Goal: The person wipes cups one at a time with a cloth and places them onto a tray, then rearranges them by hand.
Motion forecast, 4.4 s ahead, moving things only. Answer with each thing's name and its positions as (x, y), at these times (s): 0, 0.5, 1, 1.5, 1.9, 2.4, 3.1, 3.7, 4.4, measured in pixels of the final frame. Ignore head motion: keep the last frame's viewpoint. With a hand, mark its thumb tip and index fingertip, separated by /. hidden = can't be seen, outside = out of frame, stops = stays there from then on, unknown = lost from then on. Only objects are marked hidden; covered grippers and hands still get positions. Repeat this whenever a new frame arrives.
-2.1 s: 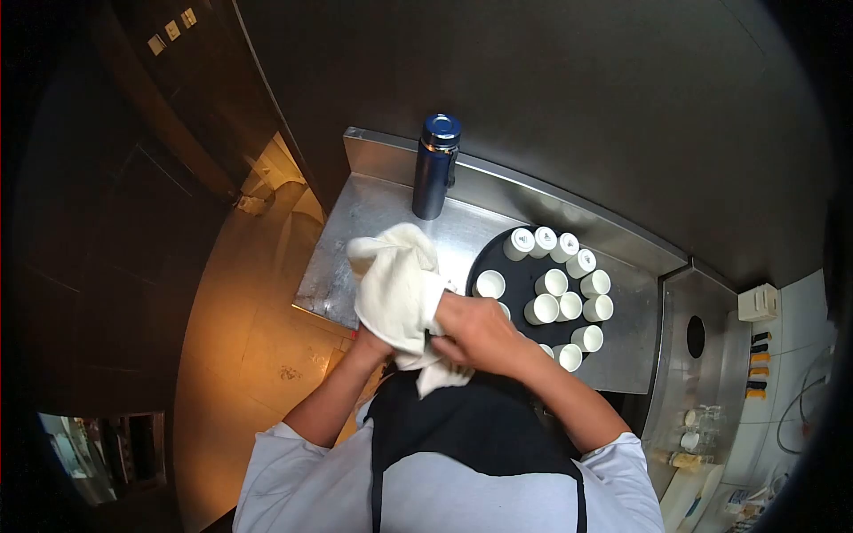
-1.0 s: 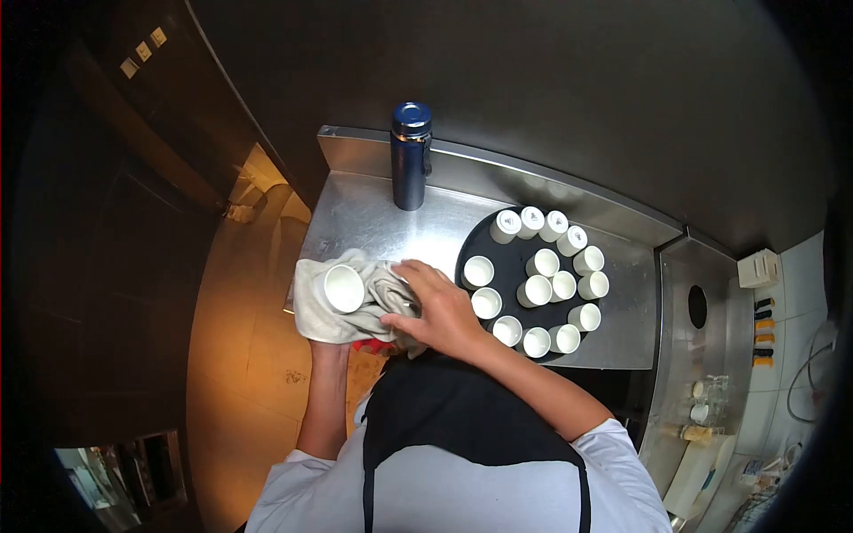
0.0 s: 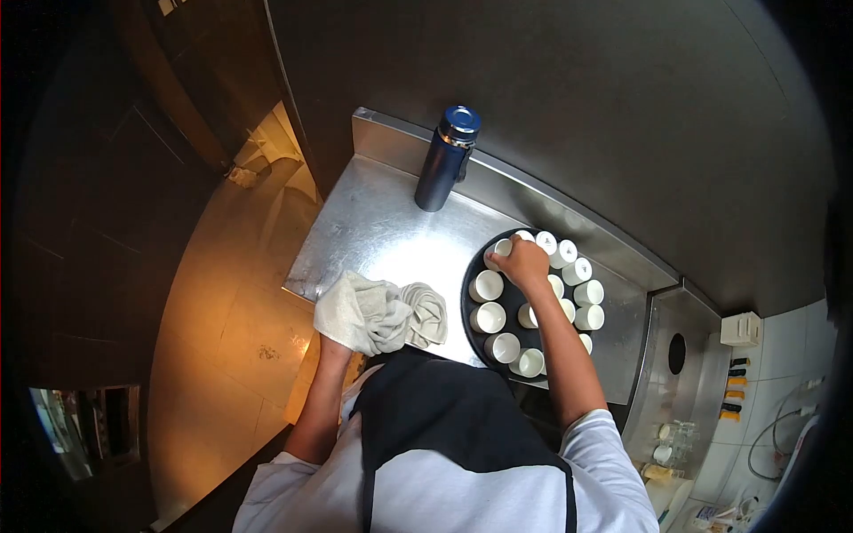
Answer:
white cloth: (373, 314) (372, 309) (320, 271) (424, 323) (425, 330) (385, 268) (384, 298) (392, 303) (400, 284)
white cup: (524, 239) (524, 239) (531, 237) (476, 287) (442, 288) (311, 217) (379, 258) (435, 290) hidden
left hand: (356, 291)/(363, 287) (362, 287)/(372, 279) (269, 228)/(293, 201) (431, 265)/(464, 261) (419, 260)/(448, 259) (256, 203)/(288, 196) (392, 278)/(398, 254) (439, 302)/(425, 257) (432, 295)/(419, 250)
right hand: (490, 256)/(514, 249) (529, 243)/(527, 222) (540, 244)/(534, 229) (464, 314)/(492, 270) (454, 328)/(489, 261) (501, 281)/(503, 244) (428, 332)/(427, 314) (425, 284)/(409, 288) (434, 276)/(425, 293)

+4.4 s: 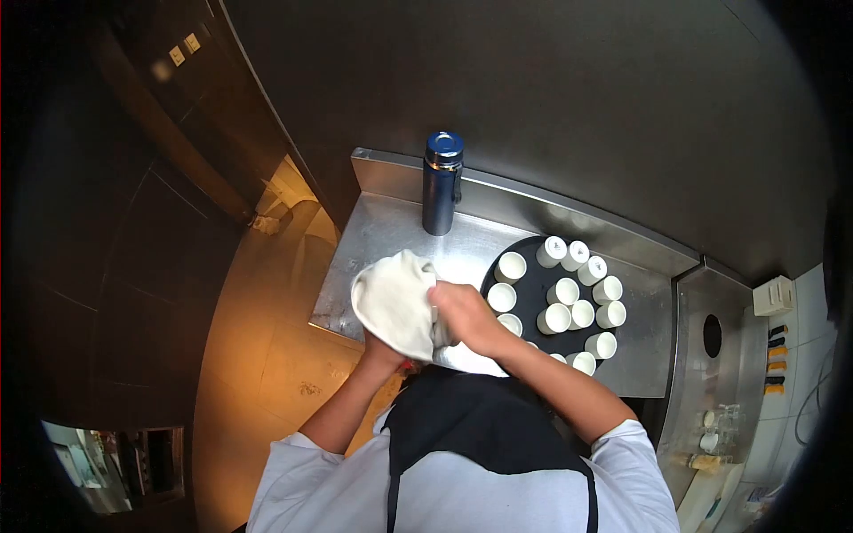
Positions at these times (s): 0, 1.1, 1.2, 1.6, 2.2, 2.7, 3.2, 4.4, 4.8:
white cloth: (397, 304) (372, 314) (376, 307) (404, 327) (402, 334) (369, 339) (394, 308) (319, 280) (402, 295)
white cup: hidden (396, 293) (408, 297) (451, 310) (534, 249) stops
white cup: (550, 252) (550, 252) (550, 252) (550, 252) (550, 252) (550, 252) (574, 242) (212, 244) (275, 262)
left hand: (428, 311)/(412, 272) (361, 266)/(377, 262) (374, 277)/(392, 262) (426, 304)/(427, 291) (406, 325)/(392, 303) (288, 330)/(317, 298) (361, 283)/(389, 267) (230, 224)/(251, 206) (417, 283)/(428, 271)
right hand: (423, 293)/(423, 310) (427, 319)/(441, 273) (414, 328)/(423, 264) (456, 332)/(458, 284) (538, 263)/(530, 234) (551, 269)/(542, 233) (565, 254)/(575, 233) (445, 328)/(435, 314) (428, 351)/(433, 308)

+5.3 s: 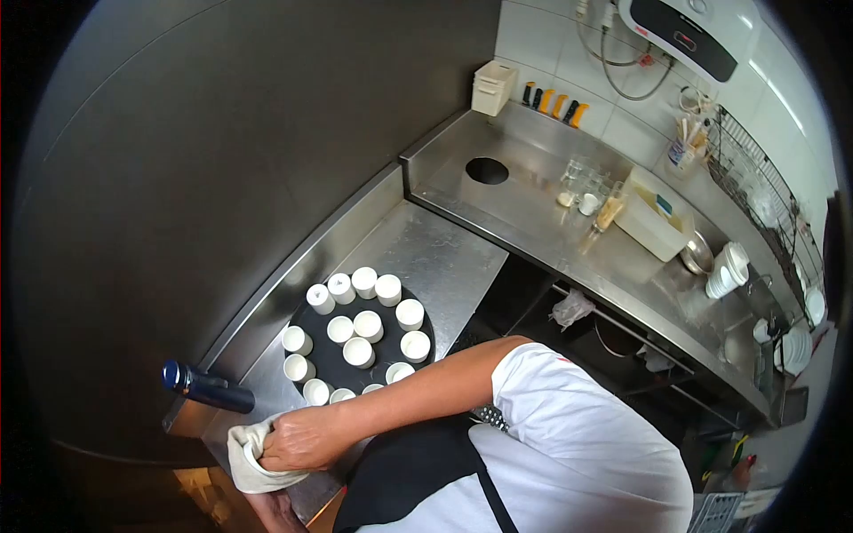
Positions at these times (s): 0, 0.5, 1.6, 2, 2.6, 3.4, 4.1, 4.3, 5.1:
white cloth: (251, 456) (248, 455) (254, 465) (268, 483) (277, 481) (297, 485) (291, 490) (295, 477) (285, 514)
white cup: (227, 496) (263, 442) (243, 469) (236, 477) (269, 462) (279, 459) (287, 462) (276, 420) (299, 320)
left hand: (246, 433)/(252, 420) (242, 408)/(248, 397) (245, 457)/(241, 440) (217, 486)/(216, 469) (250, 468)/(256, 445) (266, 460)/(272, 438) (286, 473)/(280, 451) (291, 468)/(278, 450) outside/(256, 509)
right hand: (303, 466)/(285, 461) (298, 465)/(278, 453) (298, 472)/(276, 466) (270, 469)/(252, 445) (280, 481)/(235, 445) (285, 486)/(245, 444) (298, 486)/(262, 445) (278, 423)/(257, 389) (312, 327)/(289, 312)

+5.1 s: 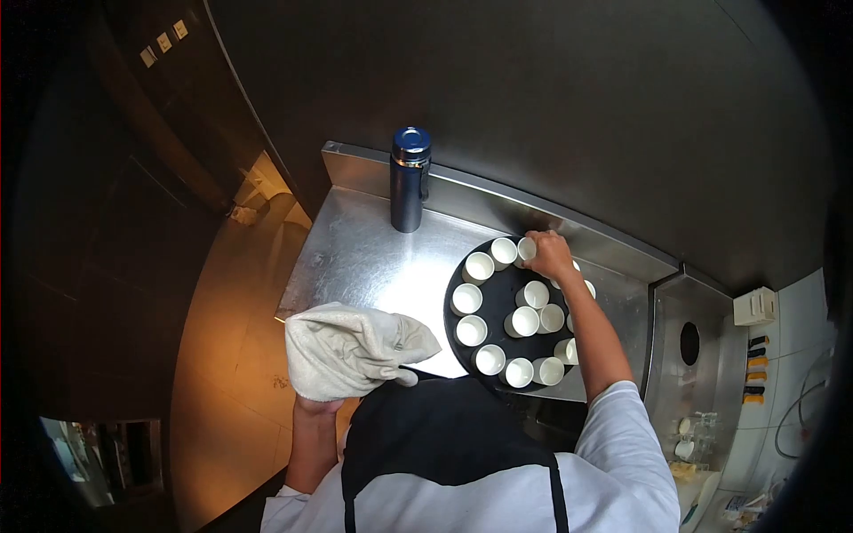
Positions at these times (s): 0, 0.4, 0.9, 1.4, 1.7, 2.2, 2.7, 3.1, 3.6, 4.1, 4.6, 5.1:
white cloth: (352, 349) (275, 316) (369, 323) (390, 357) (355, 337) (309, 309) (318, 325) (328, 317) (348, 334) (353, 315) (348, 301) (348, 314)
white cup: (547, 257) (547, 257) (575, 245) (413, 318) (331, 293) (278, 268) (337, 303) (348, 310) (380, 329) (376, 323) hidden hidden
left hand: (304, 353)/(330, 307) (226, 296)/(237, 257) (421, 299)/(421, 284) (437, 323)/(433, 289) (329, 271)/(353, 267) (251, 247)/(261, 247) (338, 315)/(344, 287) (330, 309)/(335, 280) (356, 312)/(354, 285) (358, 308)/(361, 283) (350, 292)/(356, 275) (346, 301)/(350, 277)
right hand: (527, 267)/(529, 237) (549, 270)/(547, 242) (567, 259)/(585, 240) (420, 341)/(434, 298) (379, 361)/(384, 293) (389, 323)/(385, 294) (349, 340)/(334, 311) (363, 366)/(362, 344) (393, 358)/(361, 338) (385, 367)/(376, 344) (380, 359)/(373, 324) (381, 360)/(377, 342)

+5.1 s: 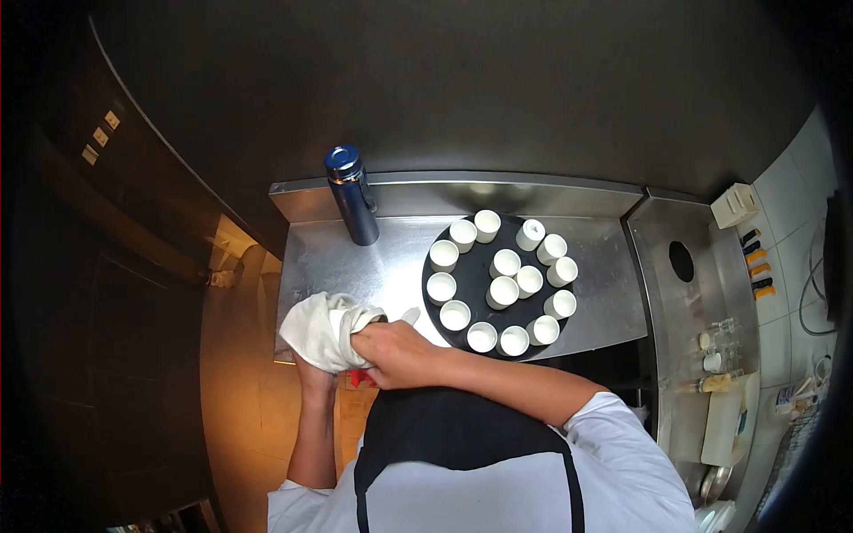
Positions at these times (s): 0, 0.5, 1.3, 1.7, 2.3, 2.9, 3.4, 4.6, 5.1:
white cloth: (327, 330) (339, 333) (344, 340) (352, 334) (342, 364) (310, 367) (257, 349) (349, 353) (241, 329)
white cup: hidden hidden (378, 333) (396, 334) (520, 203) (509, 223) stops
white cup: (530, 235) (530, 235) (530, 235) (530, 235) (530, 235) (530, 234) (529, 233) (328, 313) (148, 322)
left hand: (321, 319)/(320, 297) (300, 319)/(313, 297) (342, 319)/(347, 302) (368, 313)/(363, 306) (292, 401)/(288, 357) (318, 413)/(242, 396) (256, 304)/(225, 284) (311, 315)/(315, 287) (141, 332)/(146, 301)
right hand: (369, 364)/(359, 348) (355, 383)/(374, 366) (392, 361)/(384, 302) (416, 354)/(414, 301) (521, 215)/(528, 188) (511, 236)/(513, 210) (533, 243)/(533, 220) (353, 341)/(346, 258) (376, 330)/(369, 326)

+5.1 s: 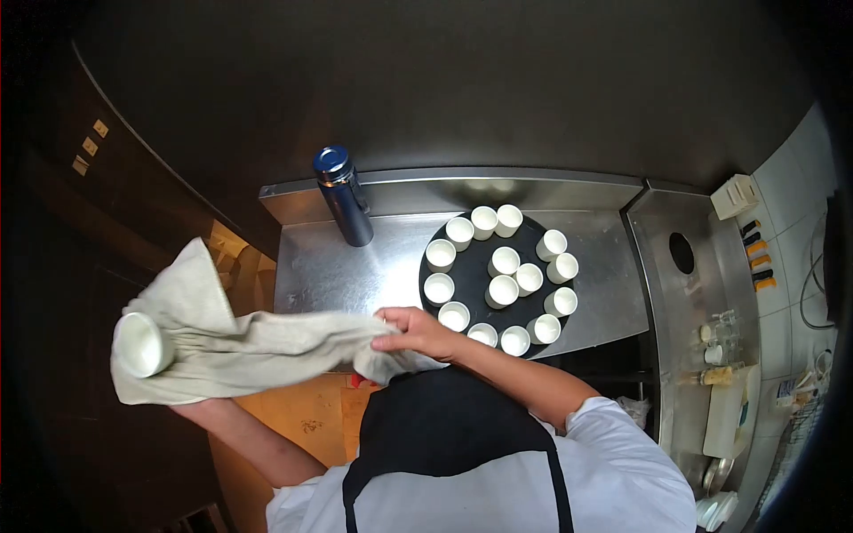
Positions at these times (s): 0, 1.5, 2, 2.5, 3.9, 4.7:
white cloth: (233, 349) (331, 349) (342, 340) (374, 359) (363, 341) (354, 338)
left hand: (135, 357)/(138, 323) (310, 327)/(325, 311) (328, 319)/(344, 310) (359, 322)/(381, 319) (353, 312)/(372, 301) (367, 334)/(357, 314)
right hand: (372, 343)/(365, 338) (382, 362)/(345, 344) (373, 366)/(356, 343) (410, 372)/(385, 356) (374, 354)/(379, 338) (374, 333)/(390, 340)

